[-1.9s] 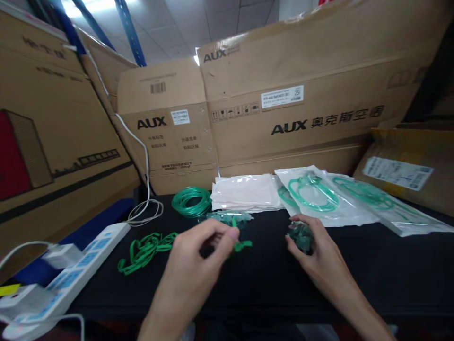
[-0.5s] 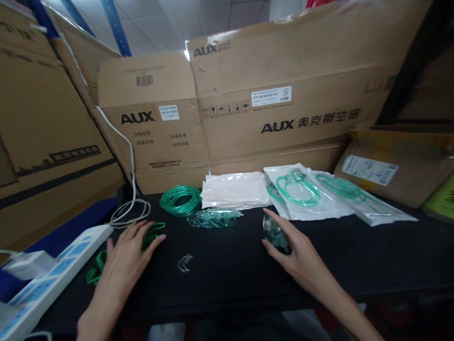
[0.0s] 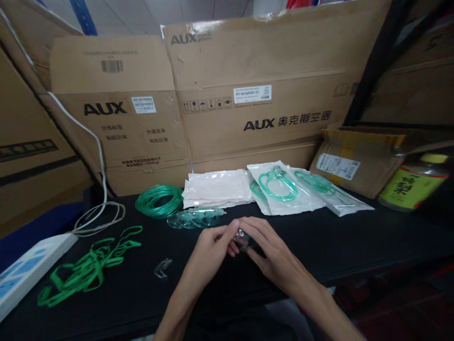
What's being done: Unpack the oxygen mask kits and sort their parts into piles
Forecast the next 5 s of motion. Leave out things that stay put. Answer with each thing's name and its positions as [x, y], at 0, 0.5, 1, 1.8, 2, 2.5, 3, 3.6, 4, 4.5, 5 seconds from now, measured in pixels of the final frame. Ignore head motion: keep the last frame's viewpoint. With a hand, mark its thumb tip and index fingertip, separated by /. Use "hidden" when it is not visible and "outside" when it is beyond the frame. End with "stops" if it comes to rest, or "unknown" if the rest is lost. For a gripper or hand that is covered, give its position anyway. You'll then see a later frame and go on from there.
left hand: [240, 222]/[244, 243] [235, 234]/[241, 236] [237, 233]/[242, 236] [232, 230]/[241, 231] [234, 234]/[243, 234] [235, 235]/[240, 239] [235, 231]/[232, 224] [238, 238]/[241, 225] stops
right hand: [249, 247]/[233, 226] [238, 241]/[232, 228] [242, 235]/[235, 226] [240, 236]/[235, 222] [239, 236]/[235, 232] [239, 235]/[236, 238] [242, 232]/[236, 230] [240, 233]/[231, 232] [240, 233]/[231, 233] [242, 231]/[235, 229] [243, 229]/[235, 234]

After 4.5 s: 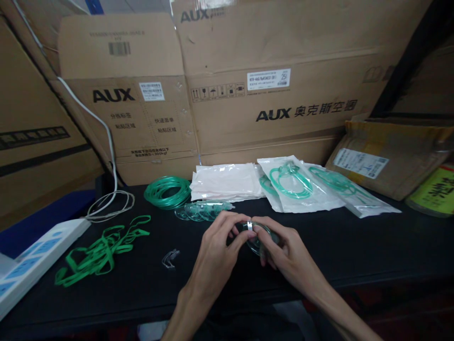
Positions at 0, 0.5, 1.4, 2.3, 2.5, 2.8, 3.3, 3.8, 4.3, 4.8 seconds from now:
clear green oxygen mask: [258, 236] [258, 238] [262, 235] [263, 237] [261, 234] [255, 230] [247, 239] stops
metal nose clip: [250, 226] [250, 227] [253, 228] [252, 235] [247, 232] [241, 228] [216, 236] [173, 256] [177, 263] [173, 257]
left hand: [250, 232]/[253, 221] [250, 235]/[253, 224] [251, 233]/[255, 223] [255, 247]/[256, 226] [247, 240]/[250, 225] [241, 235]/[244, 218] [219, 246]/[221, 231] [182, 262]/[185, 248] [179, 266]/[182, 260] [174, 266]/[179, 261]
right hand: [253, 228]/[244, 226] [255, 227]/[244, 231] [260, 227]/[247, 226] [257, 222]/[257, 226] [253, 229]/[252, 228] [250, 236]/[245, 221] [244, 242]/[242, 233] stops

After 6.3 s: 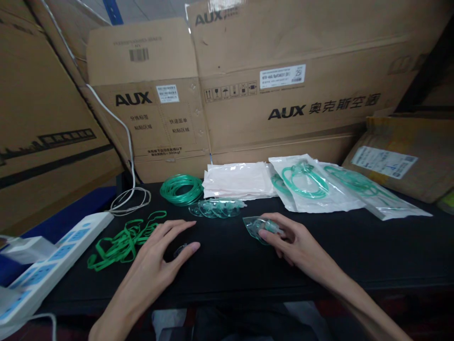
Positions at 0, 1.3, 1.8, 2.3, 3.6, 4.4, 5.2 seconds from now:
clear green oxygen mask: [261, 228] [233, 204] stops
white and clear plastic pouch: [309, 184] [309, 184] [309, 184] [309, 184] [310, 173] [296, 146] [281, 151]
coiled green oxygen tubing: [305, 182] [305, 182] [305, 182] [305, 182] [303, 171] [289, 143] [283, 160]
clear green oxygen mask: [305, 169] [305, 169] [305, 169] [305, 169] [299, 161] [298, 115] [287, 123]
left hand: [197, 245]/[197, 224] [226, 206]/[226, 199] [222, 196]/[222, 194] [220, 194]/[220, 198] [302, 167]/[305, 166] [282, 158]/[281, 151] [285, 186]/[274, 161]
right hand: [259, 230]/[256, 222] [240, 204]/[235, 195] [314, 169]/[309, 170] [342, 185]/[343, 184] [353, 168]/[347, 172] [317, 190]/[313, 188] [306, 179]/[301, 177]

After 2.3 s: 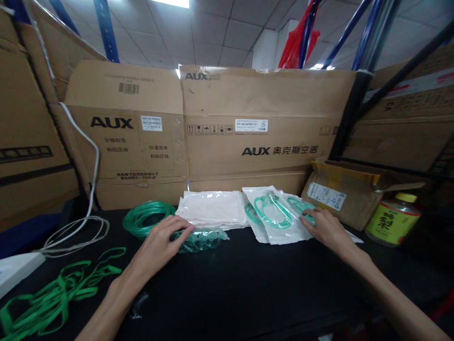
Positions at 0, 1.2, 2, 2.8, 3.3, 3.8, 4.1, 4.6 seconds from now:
white and clear plastic pouch: [276, 214] [276, 206] [260, 185] [249, 188] [245, 205] [220, 191] [218, 198] [215, 209]
coiled green oxygen tubing: [273, 212] [271, 203] [257, 181] [251, 195] [256, 213] [280, 232] [297, 238] [300, 236]
clear green oxygen mask: [272, 200] [266, 194] [261, 160] [253, 165] [247, 185] [262, 213] [272, 220] [275, 221]
green elastic strap: hidden hidden hidden hidden [246, 180] [254, 204] [259, 211] [260, 210]
left hand: [193, 228]/[193, 232] [269, 200]/[271, 199] [250, 194]/[250, 187] [253, 221]/[244, 196] [219, 194]/[226, 208] [190, 193]/[201, 197] unknown
right hand: [301, 217]/[302, 215] [305, 203]/[303, 205] [278, 224]/[277, 221] [270, 214]/[267, 211] [275, 224]/[279, 214] [301, 241]/[306, 227] [318, 251]/[324, 240] [319, 249]/[322, 238]

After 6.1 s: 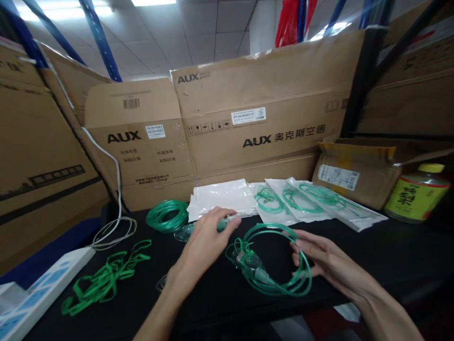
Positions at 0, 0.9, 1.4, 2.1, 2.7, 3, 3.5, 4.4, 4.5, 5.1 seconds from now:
coiled green oxygen tubing: [276, 260] [244, 273] [247, 269] [245, 269] [245, 270] [249, 276] [253, 284] [235, 235] [204, 218] [167, 212]
clear green oxygen mask: [251, 265] [223, 280] [227, 281] [194, 269] [195, 261] stops
green elastic strap: [237, 251] [210, 285] [219, 282] [189, 272] [183, 273] stops
left hand: [238, 218]/[237, 214] [233, 289]/[236, 272] [238, 285]/[242, 279] [209, 269]/[212, 259] [225, 255]/[230, 245] [232, 252]/[244, 237] [241, 251]/[240, 251] [212, 222]/[215, 215] [183, 210]/[185, 204] [152, 208]/[148, 206]
right hand: [293, 242]/[283, 233] [249, 273]/[245, 271] [247, 285]/[243, 283] [249, 273]/[248, 278] [254, 301]/[245, 283] [269, 309]/[256, 290] [283, 307]/[270, 292] [248, 225]/[249, 212] [214, 210]/[218, 198] [166, 205]/[171, 203]

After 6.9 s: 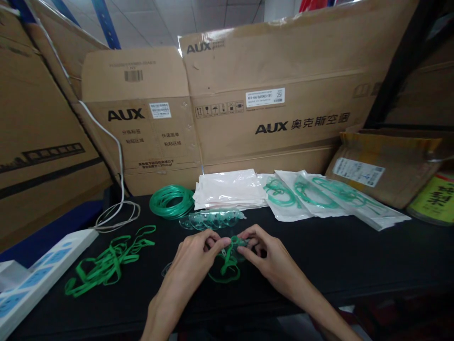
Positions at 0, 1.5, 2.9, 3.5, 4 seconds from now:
clear green oxygen mask: [233, 249] [245, 242] [254, 249] stops
green elastic strap: [226, 265] [236, 248] [230, 256] [241, 261] [235, 255]
left hand: [228, 239]/[224, 247] [229, 248]/[232, 252] [232, 248]/[233, 255] [243, 253]/[251, 251] [232, 245]/[237, 256]
right hand: [238, 248]/[239, 241] [243, 246]/[239, 236] [254, 265]/[250, 242] [251, 263]/[242, 246] [254, 263]/[250, 249]

